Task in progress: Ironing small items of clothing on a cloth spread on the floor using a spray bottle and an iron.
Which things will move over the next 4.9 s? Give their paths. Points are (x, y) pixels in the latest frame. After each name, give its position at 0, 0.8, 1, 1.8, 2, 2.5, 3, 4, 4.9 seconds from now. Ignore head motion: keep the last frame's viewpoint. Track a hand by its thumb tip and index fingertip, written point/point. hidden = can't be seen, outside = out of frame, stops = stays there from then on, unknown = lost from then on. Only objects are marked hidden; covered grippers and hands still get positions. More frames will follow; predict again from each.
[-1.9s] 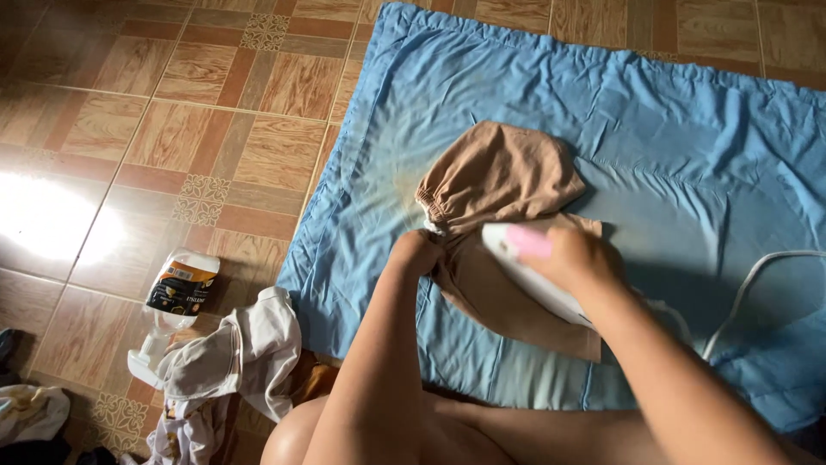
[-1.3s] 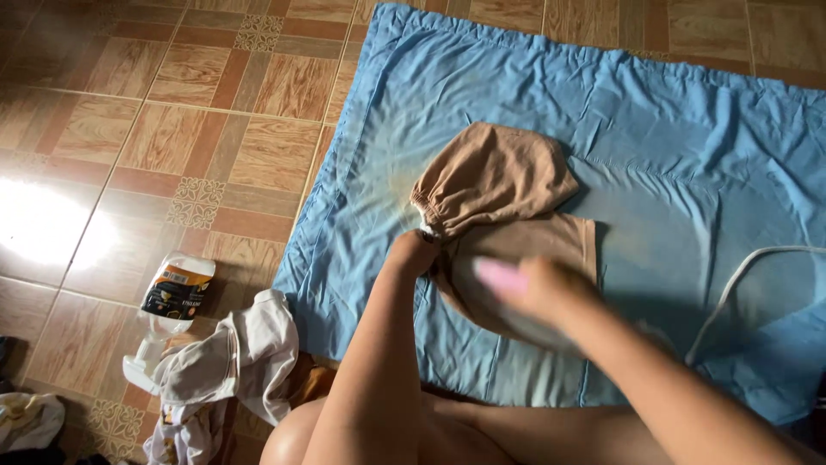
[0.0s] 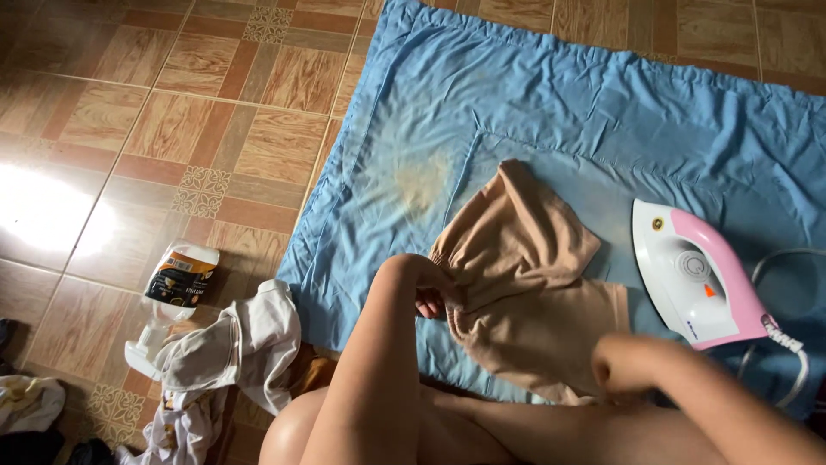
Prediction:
pink and white iron: (694, 274) (519, 227) (525, 216) (527, 234) (476, 287) (584, 228) (579, 332) (749, 273) (749, 273)
tan drawstring shorts: (527, 287) (526, 306) (523, 305) (516, 308) (509, 244) (523, 300) (502, 272) (560, 351) (588, 393)
left hand: (460, 299)/(441, 295) (419, 282)/(415, 289) (421, 278)/(417, 284) (415, 280)/(412, 286) (416, 278)/(413, 284) (421, 257)/(416, 264) (429, 237)/(417, 245) (548, 311)/(560, 279) (465, 330)/(448, 301)
right hand: (606, 371)/(602, 369) (504, 216)/(529, 215) (501, 201)/(526, 205) (497, 213)/(527, 216) (459, 274)/(484, 258) (561, 208)/(587, 209) (568, 339)/(580, 319) (570, 316)/(556, 302) (759, 370)/(740, 352)

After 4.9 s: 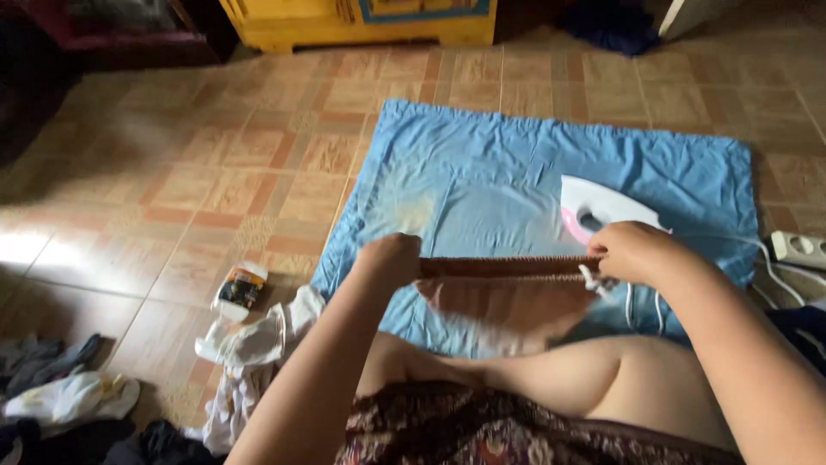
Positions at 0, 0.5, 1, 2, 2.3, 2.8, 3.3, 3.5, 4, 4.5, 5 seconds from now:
pink and white iron: (604, 213) (604, 213) (604, 213) (604, 213) (604, 213) (604, 213) (604, 213) (604, 213) (593, 190) (456, 209) (522, 234)
tan drawstring shorts: (508, 297) (508, 270) (496, 267) (497, 219) (490, 130) (491, 246) (491, 244) (490, 239) (476, 237) stops
left hand: (424, 260)/(413, 246) (443, 253)/(464, 249) (445, 219)/(435, 206) (451, 178)/(438, 163) (447, 191)/(451, 182) (465, 321)/(464, 319) (451, 283)/(451, 248) (447, 285)/(457, 255) (426, 276)/(419, 261) (397, 236)/(395, 227) (414, 252)/(408, 243)
right hand: (612, 267)/(603, 260) (610, 257)/(582, 258) (595, 243)/(591, 232) (576, 187)/(566, 179) (577, 190)/(567, 184) (553, 316)/(540, 311) (535, 270)/(542, 233) (541, 278)/(529, 257) (581, 229)/(590, 219) (460, 248)/(478, 242) (533, 257)/(552, 258)

